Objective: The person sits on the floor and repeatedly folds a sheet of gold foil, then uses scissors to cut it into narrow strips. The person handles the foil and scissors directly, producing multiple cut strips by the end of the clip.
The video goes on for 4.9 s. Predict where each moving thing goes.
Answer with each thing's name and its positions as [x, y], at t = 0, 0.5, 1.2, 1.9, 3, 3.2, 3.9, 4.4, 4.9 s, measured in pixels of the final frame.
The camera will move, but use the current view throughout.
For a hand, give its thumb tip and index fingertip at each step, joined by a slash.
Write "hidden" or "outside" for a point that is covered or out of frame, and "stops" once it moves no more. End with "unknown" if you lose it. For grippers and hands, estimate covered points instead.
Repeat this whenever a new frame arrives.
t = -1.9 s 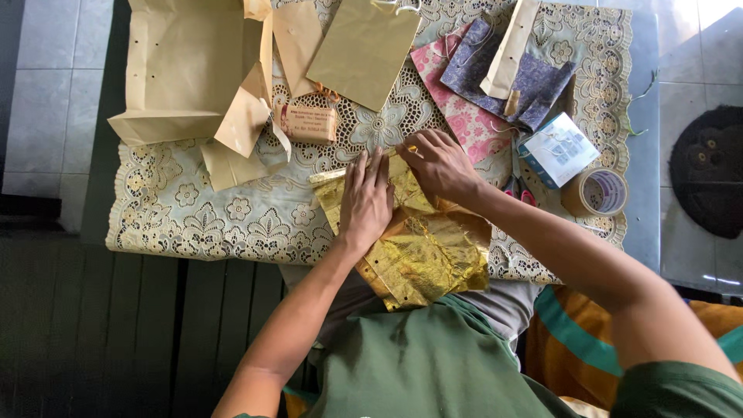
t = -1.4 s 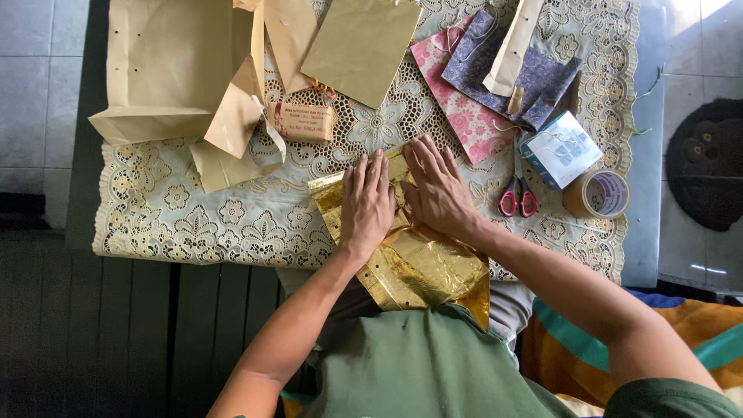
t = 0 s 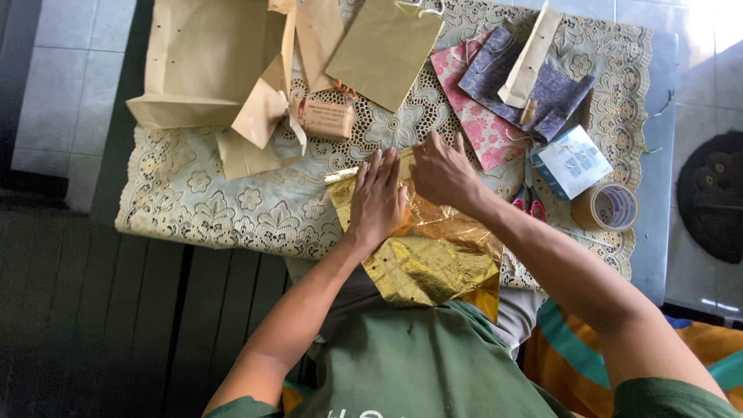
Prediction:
left hand: [403, 188]/[394, 154] [359, 187]/[365, 164] [340, 176]/[338, 178] [329, 182]/[340, 176] [347, 209]/[335, 178] [350, 209]/[333, 181] [359, 207]/[339, 181] [390, 190]/[366, 166] [391, 192]/[367, 162]
right hand: [416, 167]/[420, 151] [379, 156]/[409, 167] [359, 162]/[398, 177] [357, 164]/[399, 177] [354, 208]/[346, 171] [348, 207]/[342, 169] [379, 193]/[381, 157] [388, 196]/[386, 155] [412, 173]/[414, 140]

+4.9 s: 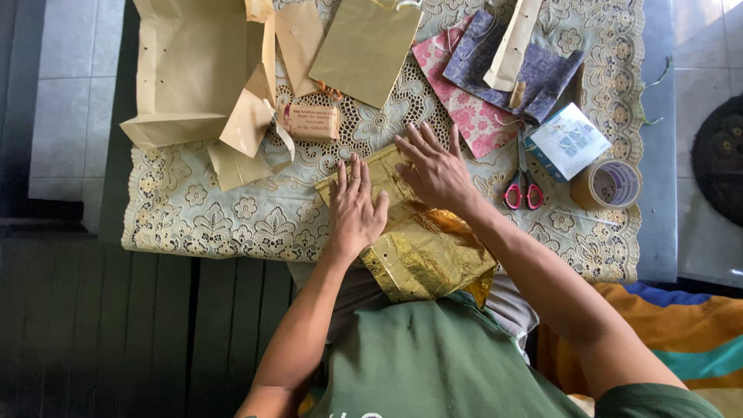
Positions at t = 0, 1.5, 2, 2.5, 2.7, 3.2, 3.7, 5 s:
gold foil sheet with paper backing: [412, 223] [417, 211] [418, 200] [439, 105] [430, 139] [432, 154] [415, 121] [416, 106]
left hand: [382, 188]/[357, 161] [362, 162]/[357, 151] [371, 131]/[370, 131] [417, 155]/[419, 145] [415, 189]/[408, 192] [416, 234]/[414, 231] [401, 195]/[398, 189] [418, 185]/[416, 179]
right hand: [400, 167]/[400, 134] [400, 141]/[400, 129] [430, 123]/[432, 122] [479, 139]/[500, 153] [466, 177]/[480, 190] [468, 243]/[457, 235] [459, 189]/[455, 184] [450, 184]/[449, 176]

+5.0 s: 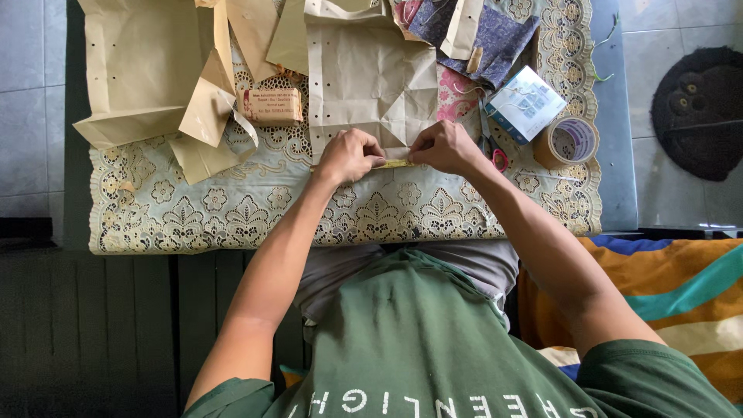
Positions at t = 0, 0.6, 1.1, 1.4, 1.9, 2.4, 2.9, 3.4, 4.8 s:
left hand: [383, 162]/[381, 157] [382, 164]/[376, 160] [382, 166]/[373, 161] [382, 164]/[373, 161] [383, 165]/[374, 162] [384, 166]/[374, 163] [382, 166]/[374, 162] [382, 167]/[373, 164] [356, 170]/[341, 168]
right hand: [414, 159]/[413, 152] [416, 159]/[424, 149] [417, 163]/[438, 152] [425, 161]/[441, 151] [429, 160]/[439, 150] [429, 154]/[437, 150] [421, 154]/[417, 155] [417, 164]/[417, 157] [385, 167]/[403, 164]

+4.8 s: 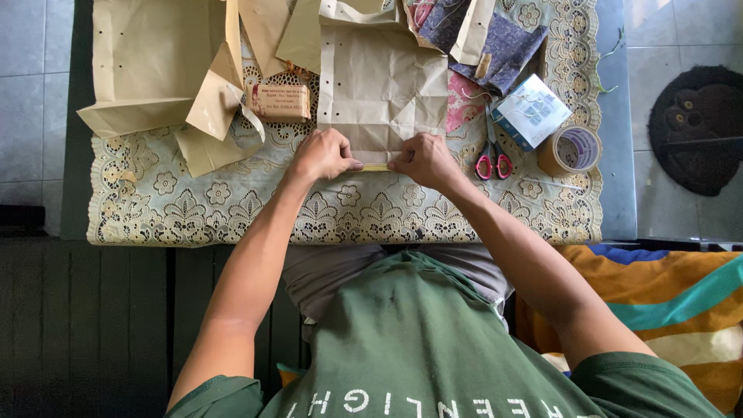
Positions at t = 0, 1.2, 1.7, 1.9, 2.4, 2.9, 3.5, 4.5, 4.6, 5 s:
gold foil sheet with paper backing: [382, 87] [381, 88] [379, 89] [381, 87] [377, 88] [379, 93] [382, 98] [435, 231] [434, 231] [401, 207]
left hand: [361, 167]/[346, 164] [340, 172]/[324, 166] [340, 171]/[326, 166] [343, 169]/[327, 165] [327, 176]/[307, 167] [329, 177]/[314, 162] [368, 172]/[357, 172] [377, 171]/[376, 180] [366, 155]/[361, 166] [367, 140]/[363, 143]
right hand: [391, 165]/[410, 163] [368, 168]/[380, 167] [369, 168]/[376, 166] [374, 161]/[368, 165] [367, 167]/[370, 168] [405, 168]/[413, 166] [418, 179]/[417, 167] [491, 161]/[480, 158] [479, 143]/[471, 146] [432, 132]/[431, 132]

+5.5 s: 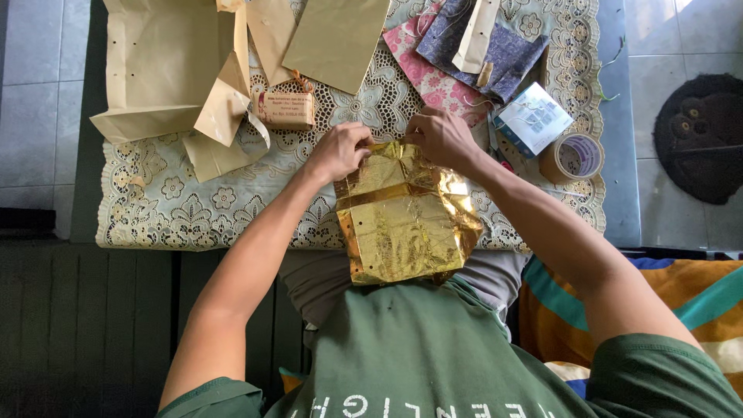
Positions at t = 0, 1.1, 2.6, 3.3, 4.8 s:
gold foil sheet with paper backing: [406, 214] [386, 219] [383, 215] [379, 215] [383, 222]
left hand: [370, 154]/[367, 148] [350, 157]/[355, 156] [376, 181]/[390, 144] [383, 186]/[390, 151] [383, 184]/[366, 147]
right hand: [407, 136]/[414, 134] [414, 167]/[411, 157] [420, 173]/[410, 144] [406, 180]/[401, 163] [383, 189]/[377, 153]

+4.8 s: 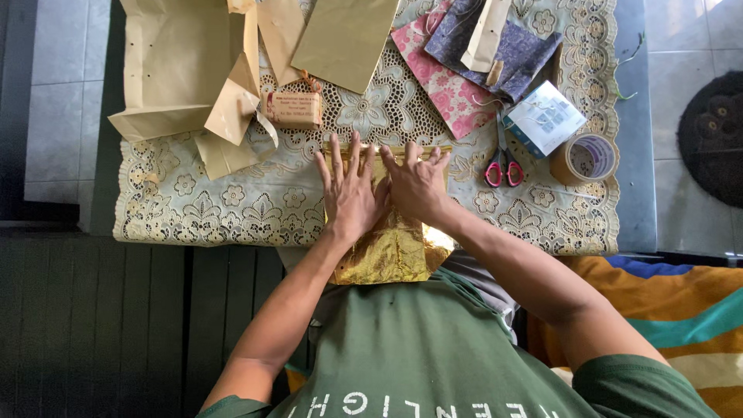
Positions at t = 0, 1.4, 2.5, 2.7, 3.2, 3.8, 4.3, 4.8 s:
gold foil sheet with paper backing: [388, 215] [391, 204] [386, 215] [387, 212] [388, 210] [390, 209] [391, 209] [386, 89]
left hand: [388, 177]/[372, 140] [379, 179]/[374, 139] [363, 177]/[327, 146] [356, 175]/[325, 148] [356, 169]/[327, 143] [368, 143]/[368, 142] [364, 146]/[362, 146] [371, 98]/[360, 102]
right hand: [388, 182]/[382, 146] [400, 178]/[415, 139] [415, 157]/[416, 162] [416, 165]/[416, 147] [417, 149]/[420, 151] [413, 142]/[414, 136] [414, 146]/[414, 132] [449, 75]/[462, 90]

